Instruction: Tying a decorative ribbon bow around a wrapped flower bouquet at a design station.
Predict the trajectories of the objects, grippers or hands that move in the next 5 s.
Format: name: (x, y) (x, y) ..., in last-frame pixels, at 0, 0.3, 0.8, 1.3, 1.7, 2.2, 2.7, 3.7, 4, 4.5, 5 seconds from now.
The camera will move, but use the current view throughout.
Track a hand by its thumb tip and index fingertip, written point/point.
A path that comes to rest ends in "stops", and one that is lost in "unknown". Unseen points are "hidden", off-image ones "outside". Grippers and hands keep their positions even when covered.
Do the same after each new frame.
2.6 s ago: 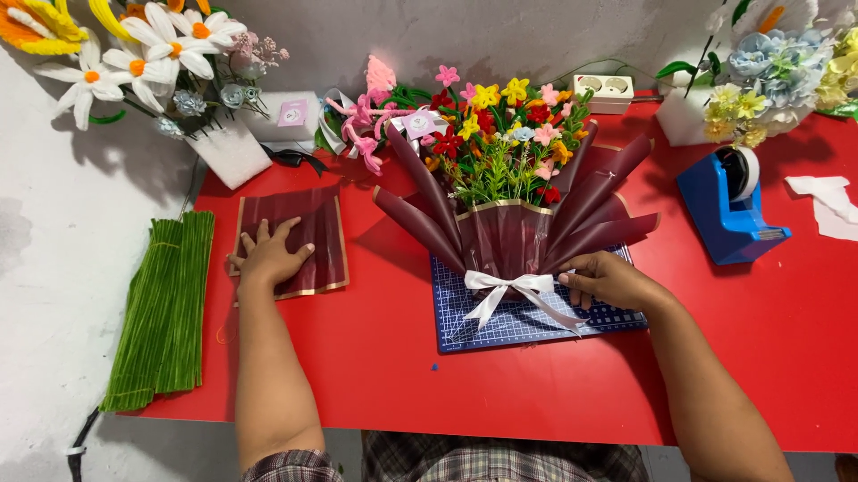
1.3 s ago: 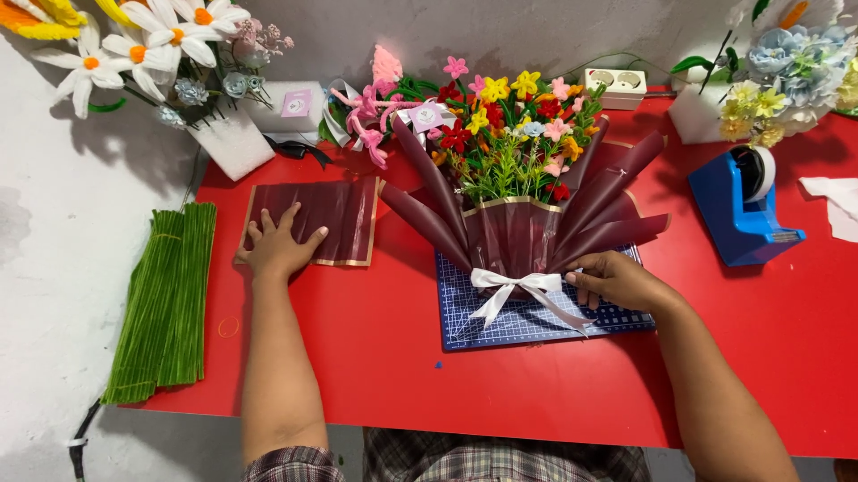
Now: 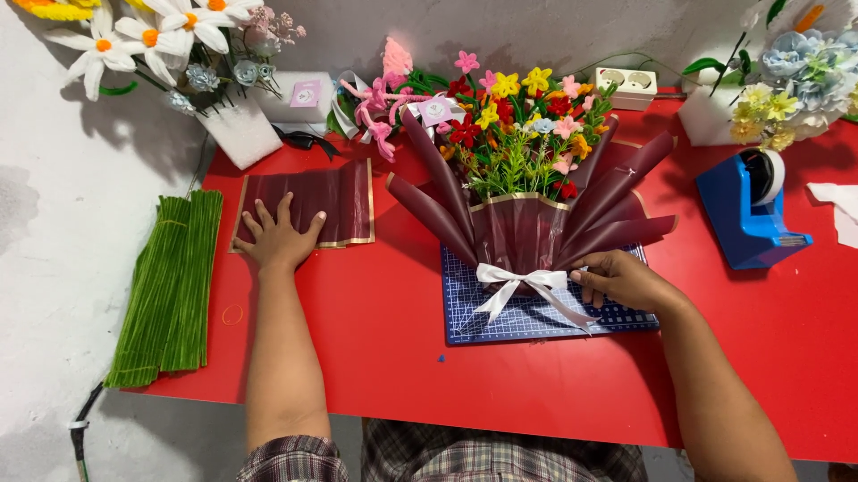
left hand: (319, 213)/(287, 196) (321, 214)/(287, 195) (325, 216)/(290, 196) (326, 215)/(292, 196) (326, 217)/(291, 196) (320, 217)/(285, 194) (340, 220)/(298, 191) (356, 229)/(319, 198) stops

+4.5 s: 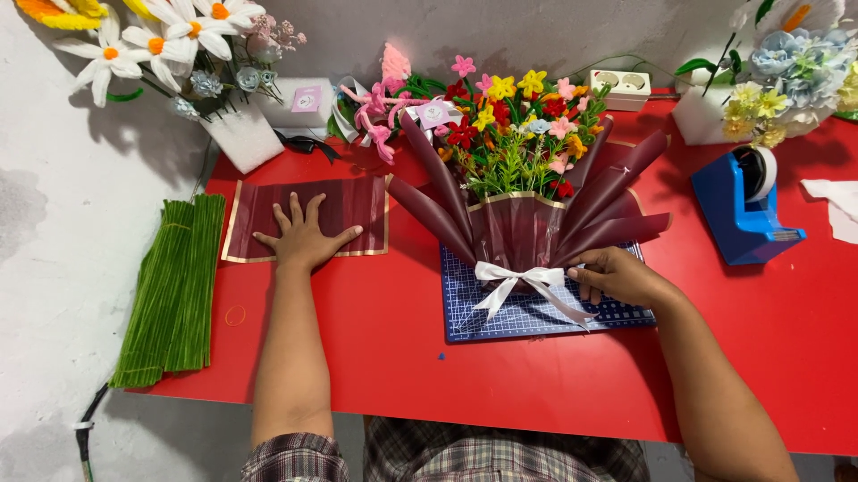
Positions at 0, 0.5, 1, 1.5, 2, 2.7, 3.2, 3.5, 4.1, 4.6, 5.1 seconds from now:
left hand: (359, 228)/(321, 198) (357, 227)/(321, 198) (348, 201)/(328, 180) (416, 203)/(422, 184) (430, 203)/(432, 189) (377, 196)/(375, 183) stops
right hand: (570, 274)/(563, 268) (569, 275)/(562, 269) (569, 276)/(560, 270) (567, 274)/(559, 269) (574, 280)/(563, 274) (633, 182)/(629, 169) (605, 158)/(605, 148) (629, 180)/(601, 154) (621, 184)/(604, 161) (618, 173)/(592, 153) (617, 167)/(595, 155)

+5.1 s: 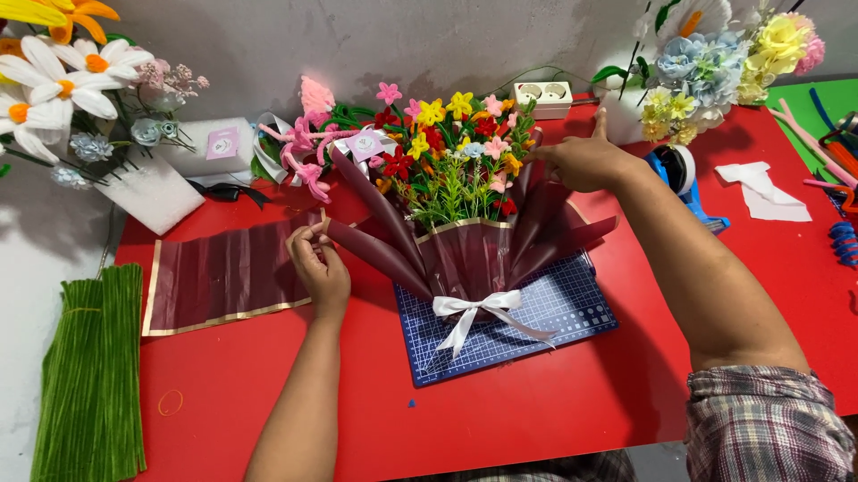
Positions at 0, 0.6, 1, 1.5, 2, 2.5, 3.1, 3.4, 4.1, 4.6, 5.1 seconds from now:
right hand: (560, 177)/(537, 167) (562, 180)/(534, 179) (563, 182)/(542, 179) (537, 271)/(515, 267) (596, 249)/(573, 239) (585, 218)/(567, 202) (552, 182)/(554, 171) (556, 195)/(552, 181) (549, 177)/(545, 172) (551, 188)/(551, 181) (544, 184)/(544, 180)

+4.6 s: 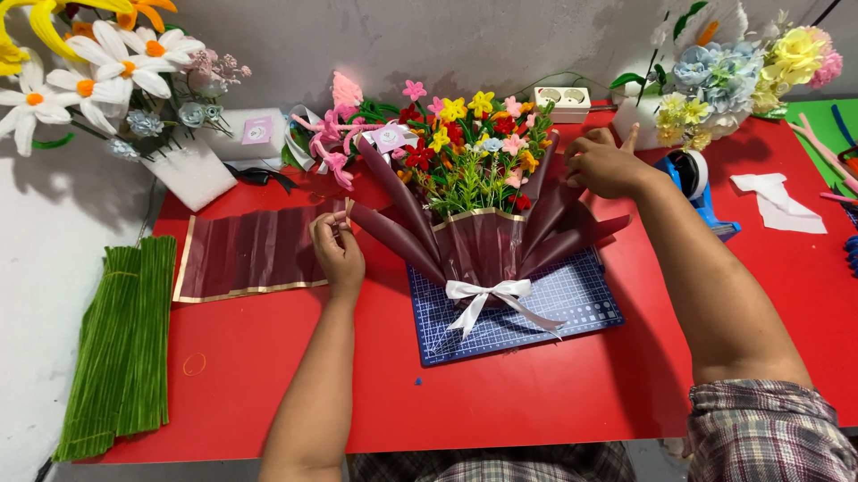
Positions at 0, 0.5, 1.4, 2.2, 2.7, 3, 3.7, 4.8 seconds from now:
left hand: (341, 225)/(345, 216) (342, 224)/(345, 216) (336, 230)/(334, 216) (453, 276)/(451, 274) (451, 273)/(453, 266) (449, 267)/(451, 264) (500, 286)/(500, 269) (446, 257)/(447, 253)
right hand: (567, 185)/(567, 179) (560, 181)/(561, 178) (559, 279)/(555, 283) (537, 292)/(524, 274) (536, 298)/(521, 276) (538, 302)/(523, 283) (541, 305)/(526, 285) (547, 285)/(533, 287)

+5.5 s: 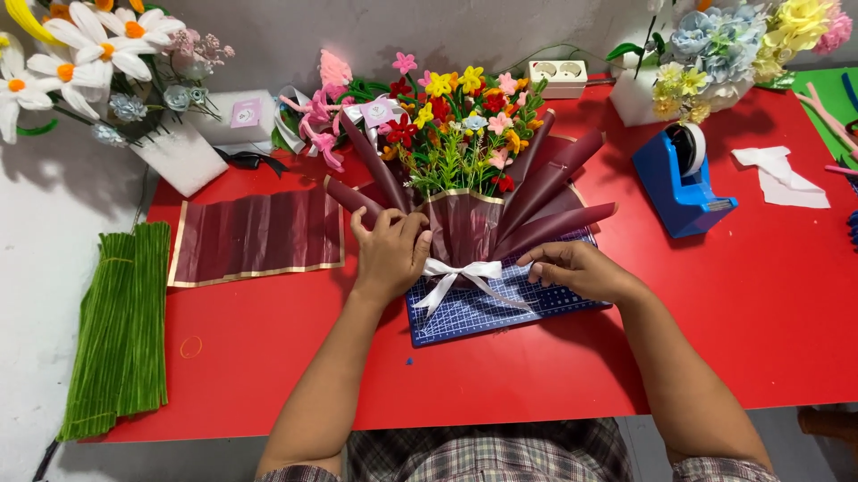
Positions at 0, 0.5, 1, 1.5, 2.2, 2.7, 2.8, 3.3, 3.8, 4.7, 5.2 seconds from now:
left hand: (427, 233)/(425, 223) (451, 249)/(449, 242) (450, 251)/(444, 249) (451, 251)/(445, 253) (460, 259)/(464, 244) (459, 257)/(461, 242) stops
right hand: (534, 269)/(517, 266) (542, 243)/(530, 239) (513, 265)/(505, 256) (506, 272)/(497, 258) (509, 262)/(506, 254) (523, 235)/(517, 226) (518, 233)/(514, 223) (505, 197)/(498, 175) (497, 184)/(487, 160) (505, 173)/(495, 164) (501, 220)/(481, 179)

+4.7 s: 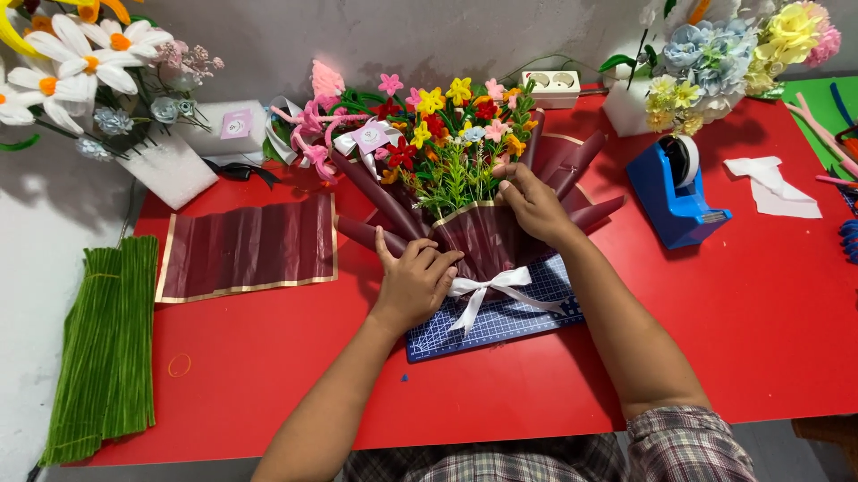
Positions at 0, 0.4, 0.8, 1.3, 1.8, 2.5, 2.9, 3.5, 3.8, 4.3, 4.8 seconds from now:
left hand: (453, 268)/(458, 255) (454, 268)/(459, 254) (455, 269)/(459, 255) (458, 264)/(460, 250) (455, 254)/(458, 237) (446, 266)/(448, 247) (446, 265)/(444, 257) (455, 271)/(448, 270) (432, 259)/(434, 254) (458, 277)/(459, 264) (457, 275)/(458, 258)
right hand: (503, 185)/(493, 175) (500, 233)/(480, 191) (506, 207)/(487, 178) (513, 249)/(502, 250) (522, 271)/(488, 266) (490, 219)/(467, 213) (543, 253)/(525, 263) (531, 254)/(502, 243) (558, 242)/(535, 239) (545, 253)/(516, 244) (537, 260)/(507, 241)

